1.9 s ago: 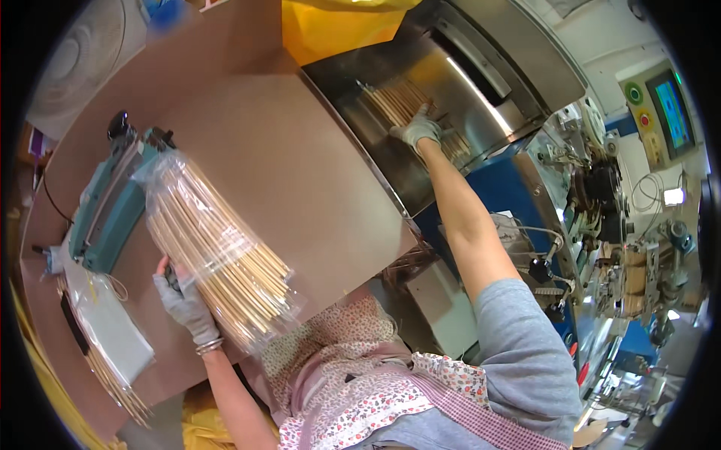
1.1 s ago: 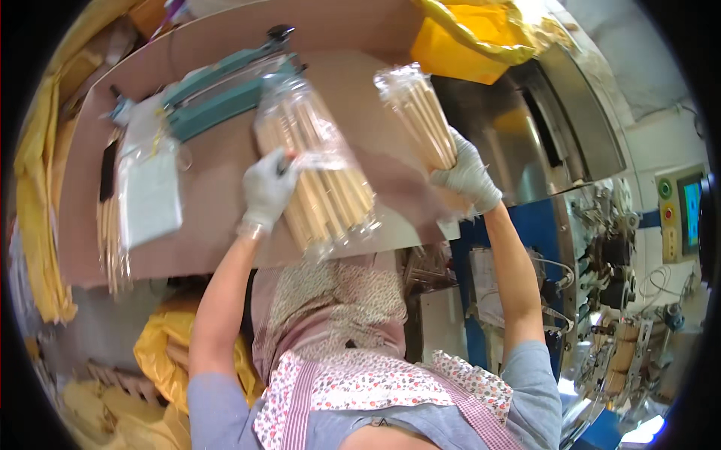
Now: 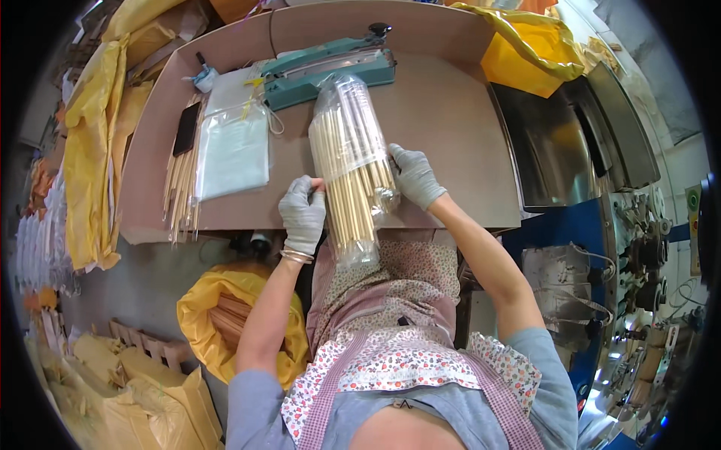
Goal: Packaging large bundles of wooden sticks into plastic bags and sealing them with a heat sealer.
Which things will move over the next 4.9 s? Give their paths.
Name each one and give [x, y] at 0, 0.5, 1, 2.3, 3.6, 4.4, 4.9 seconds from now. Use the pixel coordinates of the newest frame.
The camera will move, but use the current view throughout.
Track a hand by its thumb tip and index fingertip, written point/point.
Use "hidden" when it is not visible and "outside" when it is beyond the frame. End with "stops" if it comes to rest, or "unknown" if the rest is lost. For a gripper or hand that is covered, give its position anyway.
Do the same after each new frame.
clear plastic bag of wooden sticks: [351, 169] [363, 249] [344, 97] [358, 112] [257, 287] [230, 331] [225, 319]
teal heat sealer: [327, 71] [327, 71] [327, 71] [309, 62] [329, 74] stops
large yellow woven sack: [240, 324] [240, 324] [240, 324] [240, 324] [240, 324] [249, 321] [225, 299]
left hand: [322, 186]/[320, 185] [349, 290]/[343, 290] outside/[239, 5] [358, 122]/[363, 120] [282, 273]/[289, 254] [260, 387]/[252, 384] [185, 295]/[179, 297]
right hand: [392, 165]/[391, 158] [438, 260]/[435, 249] [480, 2]/outside [351, 2]/[349, 4] [316, 251]/[311, 245] [248, 350]/[241, 322] [280, 306]/[274, 291]

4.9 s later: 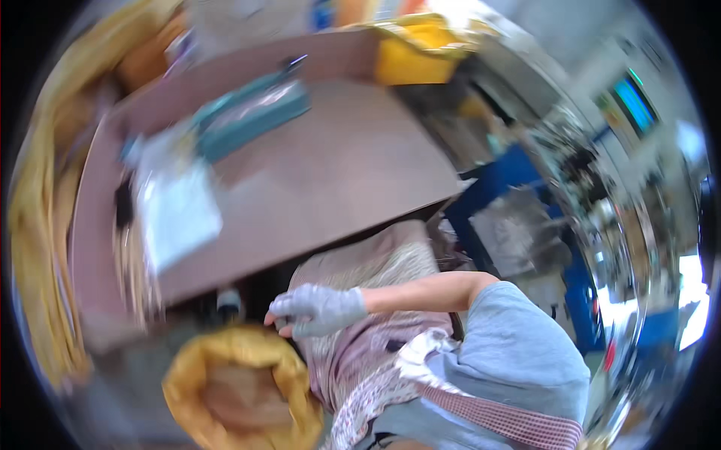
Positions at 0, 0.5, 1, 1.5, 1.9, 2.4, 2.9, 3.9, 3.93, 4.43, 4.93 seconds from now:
large bundle of wrapped wooden sticks: hidden [456, 139] [441, 135] [392, 156] [387, 153] [382, 163] [395, 110] [407, 252] [408, 253] [413, 252] [413, 266]
small bunch of wrapped wooden sticks: hidden hidden hidden [466, 148] [434, 140] hidden hidden hidden hidden hidden hidden
clear plastic bag: hidden hidden hidden hidden hidden hidden hidden [197, 190] [198, 188] [327, 189] [384, 176]
left hand: [175, 363]/[169, 367] [351, 159]/[333, 148] [369, 135]/[349, 126] [375, 136]/[343, 125] [380, 135]/[345, 125] [389, 120]/[381, 133] [415, 164]/[363, 81] [218, 199]/[215, 198] [224, 194]/[221, 194] [338, 168]/[347, 172] [430, 218]/[426, 221]
right hand: [294, 333]/[281, 320] [479, 129]/[500, 127] [446, 124]/[451, 127] [465, 135]/[485, 132] [429, 118]/[434, 119] [379, 126]/[374, 143] [412, 141]/[421, 59] [392, 179]/[380, 177] [391, 178]/[377, 176] [403, 179]/[401, 182] [416, 200]/[398, 185]

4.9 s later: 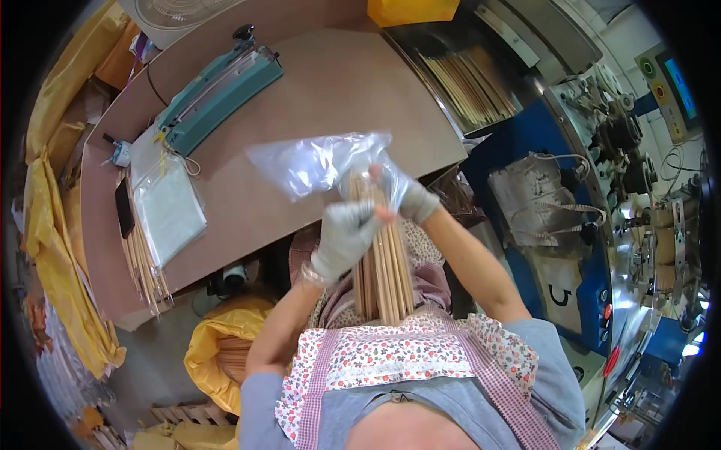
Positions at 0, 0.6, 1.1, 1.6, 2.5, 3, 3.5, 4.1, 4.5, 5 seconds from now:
large bundle of wrapped wooden sticks: [380, 253] [317, 143] hidden hidden hidden hidden hidden hidden hidden hidden
clear plastic bag: [329, 165] [309, 130] [307, 140] [314, 117] [306, 132] [298, 133] [318, 127] stops
bundle of wrapped wooden sticks: [467, 88] [467, 88] [477, 83] [363, 110] hidden hidden hidden hidden hidden hidden
bundle of wrapped wooden sticks: hidden hidden hidden [449, 79] [465, 73] [462, 89] [456, 88] [463, 88] [465, 86] [471, 85]
left hand: [381, 212]/[381, 213] [300, 151]/[285, 133] [290, 146]/[273, 134] [301, 110]/[310, 112] [294, 142]/[267, 123] [278, 133]/[270, 117] [291, 127]/[290, 116] [291, 127]/[286, 118] stops
right hand: [369, 188]/[356, 165] [378, 119]/[370, 103] [466, 94]/[493, 78] [394, 127]/[385, 99] [456, 85]/[465, 75] [456, 99]/[462, 90] [457, 102]/[471, 97] [456, 107]/[472, 99] [453, 103]/[481, 90] [453, 99]/[484, 89]

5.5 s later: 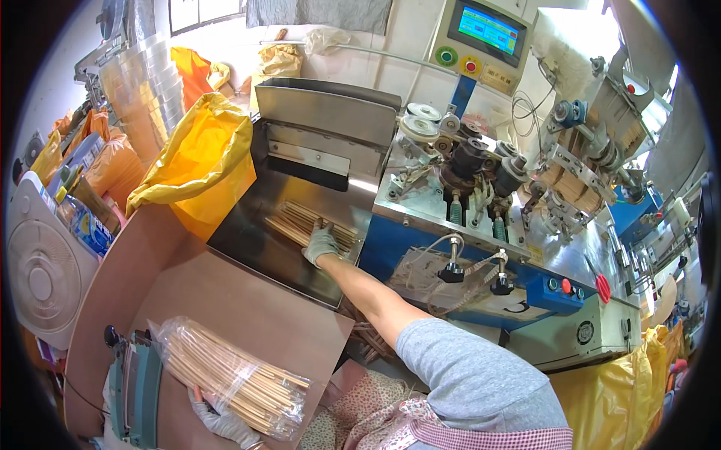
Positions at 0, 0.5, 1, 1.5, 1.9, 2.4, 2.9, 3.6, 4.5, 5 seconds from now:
clear plastic bag: [230, 377] [231, 377] [234, 378] [231, 375] [230, 379] [220, 368] [218, 387] [229, 438] outside outside
bundle of wrapped wooden sticks: [310, 229] [312, 229] [305, 227] [273, 257] [278, 254] [256, 389] [289, 372] hidden hidden hidden
left hand: [208, 395]/[198, 387] [208, 396]/[198, 388] [213, 396]/[201, 389] [210, 392]/[199, 385] [217, 395]/[204, 393] [218, 368]/[222, 367] [255, 367]/[248, 370] outside unknown
right hand: [305, 250]/[324, 216] [306, 251]/[324, 218] [311, 244]/[326, 206] [290, 275]/[291, 251] [293, 265]/[296, 245] [300, 364]/[270, 336] [323, 379]/[297, 341] [286, 422]/[281, 420] [85, 396]/[84, 404] [127, 414]/[131, 407]

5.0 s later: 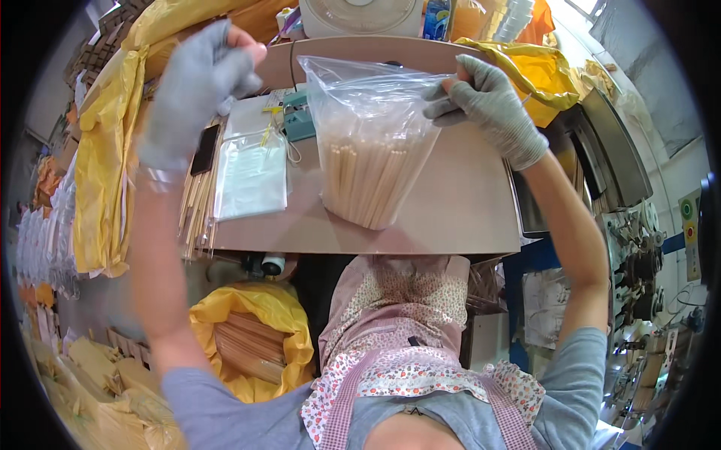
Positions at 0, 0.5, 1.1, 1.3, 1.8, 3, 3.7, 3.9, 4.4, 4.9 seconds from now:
teal heat sealer: [300, 116] [300, 116] [342, 107] [337, 108] [347, 113] stops
clear plastic bag: [370, 146] [370, 151] [376, 162] [368, 164] [371, 171] [272, 370] [256, 342] [241, 349] stops
large yellow woven sack: [250, 343] [250, 343] [250, 343] [250, 343] [250, 343] [250, 343] [239, 351] [231, 356] [248, 358] [235, 338]
left hand: [283, 77]/[268, 65] [363, 154]/[360, 144] [355, 141]/[361, 142] [349, 147]/[357, 147] [346, 154]/[357, 155] [242, 383]/[236, 387] [236, 407]/[233, 407] [225, 401]/[201, 399] [200, 360]/[191, 357] [185, 340]/[175, 337]
right hand: [445, 82]/[449, 85] [412, 53]/[417, 58] [399, 70]/[397, 79] [396, 76]/[396, 82] [404, 143]/[394, 148] [274, 358]/[276, 360] [262, 383]/[244, 365] [234, 324]/[213, 301] [231, 286]/[228, 280] [276, 339]/[297, 307]

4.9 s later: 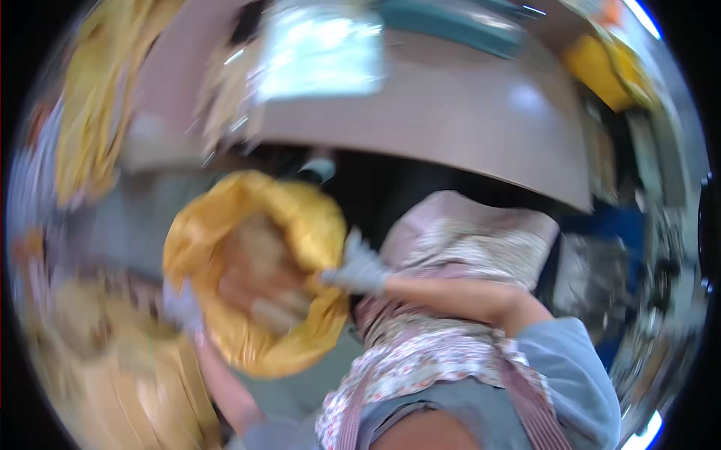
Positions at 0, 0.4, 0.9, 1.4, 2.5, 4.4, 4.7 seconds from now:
large yellow woven sack: [257, 273] [257, 266] [276, 260] stops
large bundle of wrapped wooden sticks: hidden [604, 156] [604, 156] [584, 137] [544, 127] [537, 242] [531, 232]
clear plastic bag: hidden hidden hidden hidden [358, 39] [322, 52] [347, 47]
left hand: [186, 279]/[173, 275] [201, 293]/[180, 285] [348, 144]/[321, 120] [497, 59]/[482, 46] [543, 97]/[491, 69] [371, 91]/[361, 76] [373, 77]/[368, 77]
right hand: [316, 275]/[343, 233] [273, 269]/[271, 264] [600, 141]/[612, 149] [578, 130]/[580, 136] [547, 100]/[549, 108] [555, 162]/[546, 165] [547, 159]/[531, 155]

